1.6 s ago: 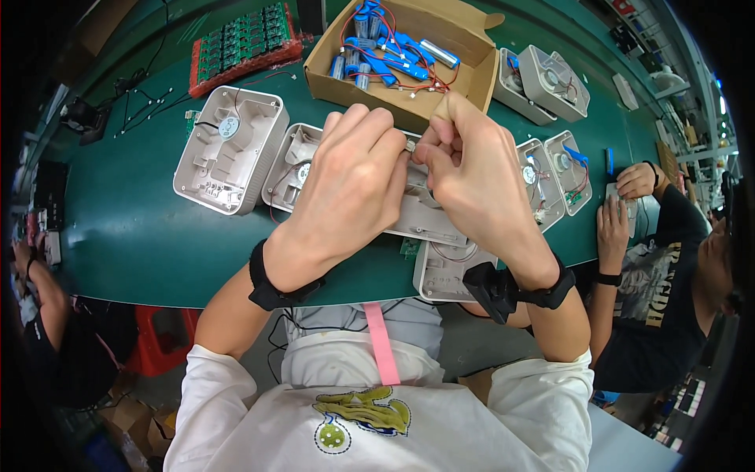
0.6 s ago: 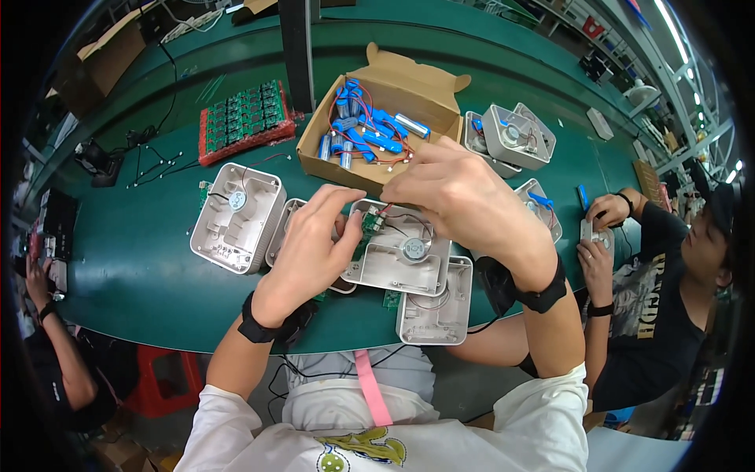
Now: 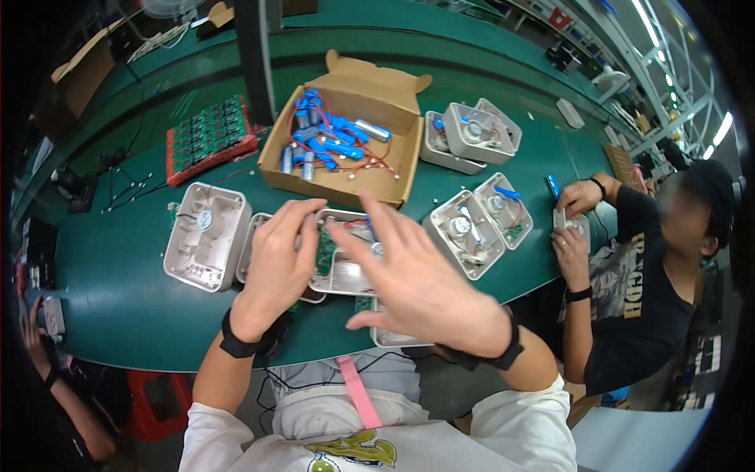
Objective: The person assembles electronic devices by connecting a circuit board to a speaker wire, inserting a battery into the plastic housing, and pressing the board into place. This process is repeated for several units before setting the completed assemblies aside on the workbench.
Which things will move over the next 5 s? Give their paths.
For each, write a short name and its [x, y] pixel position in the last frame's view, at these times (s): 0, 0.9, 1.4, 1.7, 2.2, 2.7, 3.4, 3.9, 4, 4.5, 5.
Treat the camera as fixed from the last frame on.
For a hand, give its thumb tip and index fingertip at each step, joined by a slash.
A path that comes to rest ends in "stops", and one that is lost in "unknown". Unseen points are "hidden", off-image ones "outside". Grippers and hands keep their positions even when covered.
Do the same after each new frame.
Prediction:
white plastic housing with speaker: [349, 254] [539, 147] [527, 174] [566, 216] stops
white plastic housing with speaker: [395, 328] [395, 328] [395, 328] [395, 328] [395, 328] [395, 328] [395, 328] [395, 328] [395, 328] [395, 294] [403, 301]
small green circuit board: [362, 304] [362, 304] [362, 304] [366, 290] [368, 305] [367, 301] [365, 292] [365, 295] [365, 296] [376, 299] [391, 290]
blue battery with wire lead: [372, 130] [372, 130] [372, 130] [372, 130] [372, 130] [366, 114] [450, 297] [430, 296] [422, 307] [427, 307] [436, 300]
left hand: [315, 223]/[321, 206] [355, 303]/[377, 289] [345, 312]/[350, 284] [363, 304]/[365, 269] [375, 310]/[371, 291] [373, 306]/[371, 289] [364, 295]/[362, 282] [365, 302]/[364, 290] [367, 302]/[366, 289] [372, 303]/[372, 286] [377, 302]/[377, 291]
right hand: [365, 292]/[339, 215] [523, 145]/[556, 114] [512, 163]/[545, 151] [515, 146]/[521, 119] [352, 162]/[350, 158] [381, 99]/[379, 102] [470, 254]/[454, 241] [403, 291]/[407, 286] [391, 295]/[394, 290] [392, 296]/[394, 292] [397, 290]/[398, 284]

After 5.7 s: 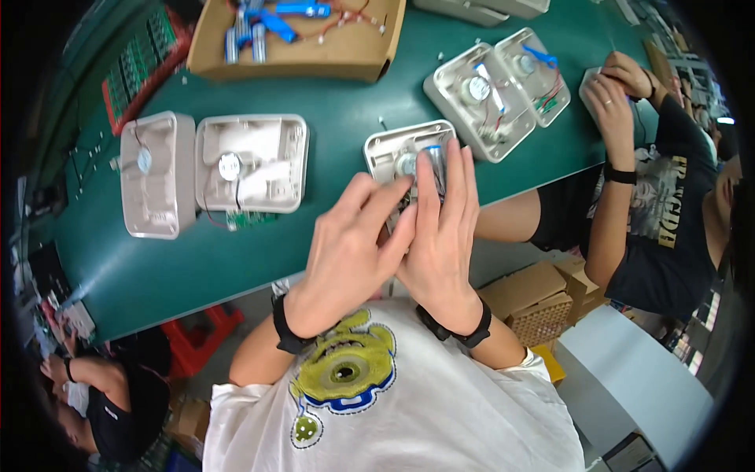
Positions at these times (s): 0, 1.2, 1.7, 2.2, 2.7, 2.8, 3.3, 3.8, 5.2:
white plastic housing with speaker: [410, 165] [501, 76] stops
white plastic housing with speaker: [251, 163] [251, 163] [307, 180] [308, 188] [312, 189] [309, 190] [297, 186] [300, 193] [367, 191]
white plastic housing with speaker: [157, 175] [157, 175] [157, 175] [193, 153] [199, 137] [196, 140] [197, 139] [176, 138] [176, 138]
small green circuit board: [408, 201] [509, 99] stops
small green circuit board: [250, 219] [250, 219] [266, 220] [272, 221] [270, 223] [271, 224] [267, 226] [268, 234] [311, 171]
left hand: [406, 214]/[404, 176] [242, 242]/[225, 231] [284, 217]/[267, 210] [285, 216]/[271, 209] [291, 218]/[275, 213] [293, 222]/[278, 216] [284, 226]/[269, 219] [288, 228]/[276, 224] [314, 177]/[311, 165]
right hand: [391, 211]/[426, 153] [406, 195]/[387, 125] [352, 245]/[336, 223] [281, 166]/[281, 157] [289, 180]/[290, 168] [286, 183]/[288, 171] [294, 194]/[281, 179] [299, 197]/[281, 177] [384, 145]/[373, 145]

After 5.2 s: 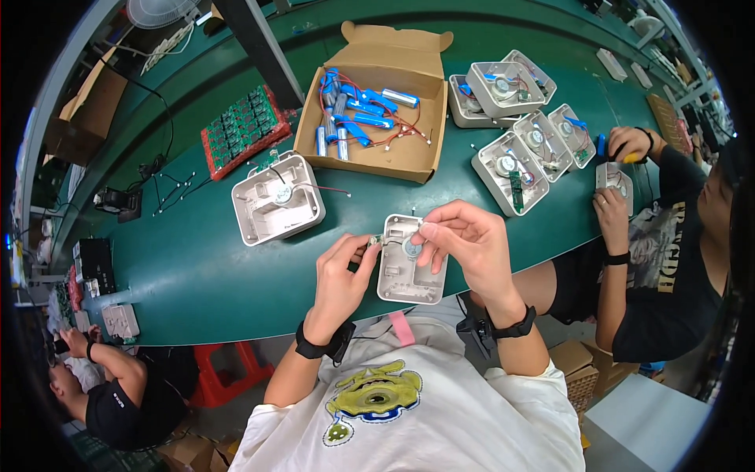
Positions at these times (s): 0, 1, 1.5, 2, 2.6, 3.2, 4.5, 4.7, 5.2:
small green circuit board: [375, 242] [380, 252] [378, 251] [371, 257] [371, 257] [375, 256] [389, 261] [387, 266] [382, 259]
blue battery with wire lead: [400, 98] [400, 98] [400, 98] [393, 96] [434, 138] [427, 242] [425, 243] [425, 243] [432, 237]
left hand: [375, 248]/[373, 239] [380, 255]/[378, 243] [379, 256]/[378, 241] [381, 260]/[375, 239] [377, 261]/[377, 244] [377, 258]/[379, 243] [386, 266]/[383, 251] [385, 270]/[385, 257] [379, 263]/[380, 247]
right hand: [428, 226]/[421, 226] [398, 249]/[399, 250] [400, 245]/[400, 244] [421, 114]/[415, 111] [436, 95]/[434, 93] [458, 210]/[449, 207] [400, 262]/[403, 262] [401, 262]/[404, 262] [402, 261]/[401, 255]

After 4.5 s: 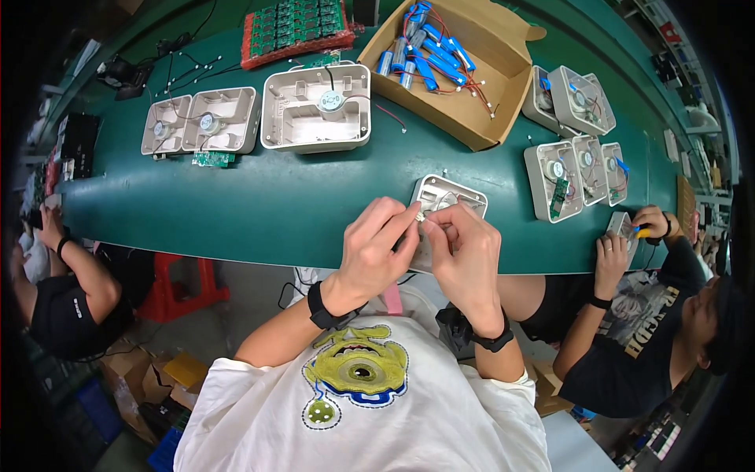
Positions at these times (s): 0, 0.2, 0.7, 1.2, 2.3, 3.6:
white plastic housing with speaker: [446, 221] [446, 221] [446, 221] [446, 221] [454, 220] [540, 184]
small green circuit board: [419, 217] [415, 221] [411, 212] [400, 207] hidden hidden
blue battery with wire lead: [470, 212] [468, 212] [475, 209] [469, 202] [466, 215] [552, 183]
left hand: [410, 222]/[416, 205] [408, 225]/[415, 211] [403, 216]/[414, 199] [406, 213]/[412, 194] [429, 258]/[436, 248] [204, 164]/[195, 143]
right hand: [429, 222]/[432, 224] [429, 223]/[432, 224] [432, 222]/[434, 215] [465, 220]/[478, 198] [425, 257]/[467, 220] [386, 234]/[391, 204]

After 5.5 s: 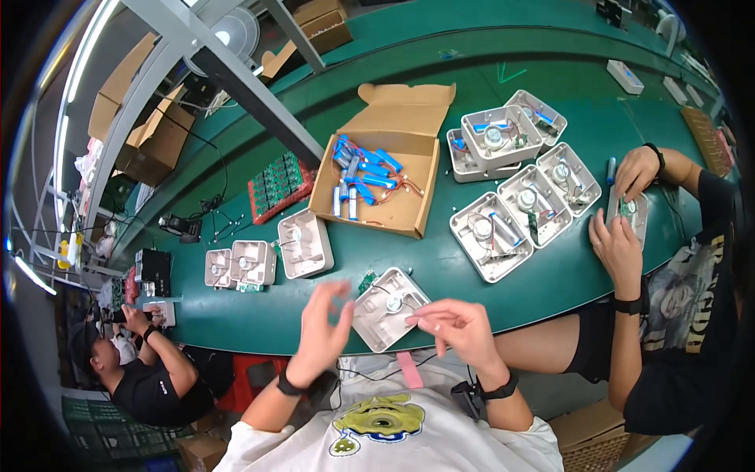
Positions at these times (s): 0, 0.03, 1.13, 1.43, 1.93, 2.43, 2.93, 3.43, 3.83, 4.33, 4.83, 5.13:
small green circuit board: [367, 282] [367, 282] [375, 303] [376, 303] [377, 304] [379, 303] [380, 303] [379, 298] [379, 300] [379, 299] [382, 301] [384, 290]
left hand: [352, 308]/[349, 289] [354, 303]/[351, 282] [379, 302]/[375, 290] [380, 303]/[381, 289] [380, 306]/[385, 292] [381, 305]/[386, 292] [382, 303]/[388, 291] [385, 304]/[390, 293] [383, 305]/[386, 293] [381, 306]/[381, 292] [382, 307]/[383, 294] [384, 297]/[387, 286]
right hand: [419, 327]/[409, 322] [422, 321]/[413, 316] [415, 297]/[415, 293] [425, 283]/[427, 280] [422, 282]/[421, 281] [398, 303]/[394, 298] [398, 298]/[397, 290] [397, 297]/[396, 292] [394, 300]/[397, 289] [394, 301]/[399, 294] [398, 301]/[401, 298] [393, 272]/[393, 261]

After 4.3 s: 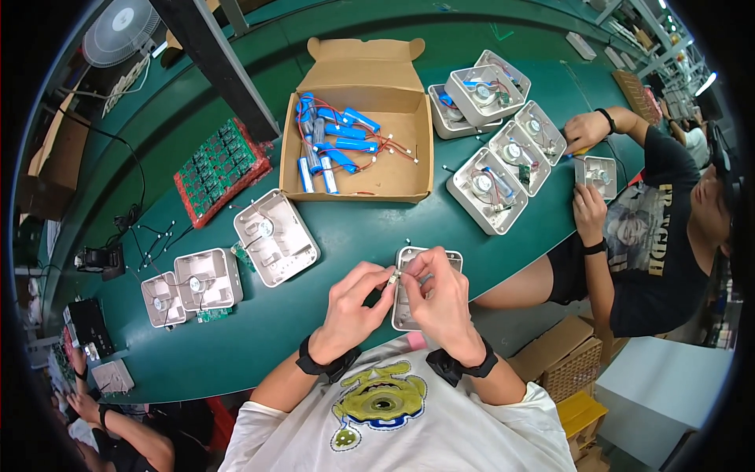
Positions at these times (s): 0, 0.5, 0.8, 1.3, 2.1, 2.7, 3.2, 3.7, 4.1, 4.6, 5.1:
small green circuit board: [393, 280] [396, 280] [386, 268] [388, 269] [395, 265] [393, 266] [394, 266] [386, 270] [390, 276] stops
blue battery with wire lead: hidden hidden hidden hidden [351, 166] [383, 175] [458, 283] [434, 271] [432, 283] [430, 297] [426, 287]
right hand: [407, 277]/[415, 267] [411, 276]/[419, 272] [414, 245]/[414, 233] [399, 142]/[401, 139] [394, 135]/[392, 131] [420, 140]/[415, 132] [484, 257]/[477, 244] [433, 263]/[425, 251] [406, 280]/[404, 271] [405, 284]/[415, 276] [407, 281]/[414, 271]

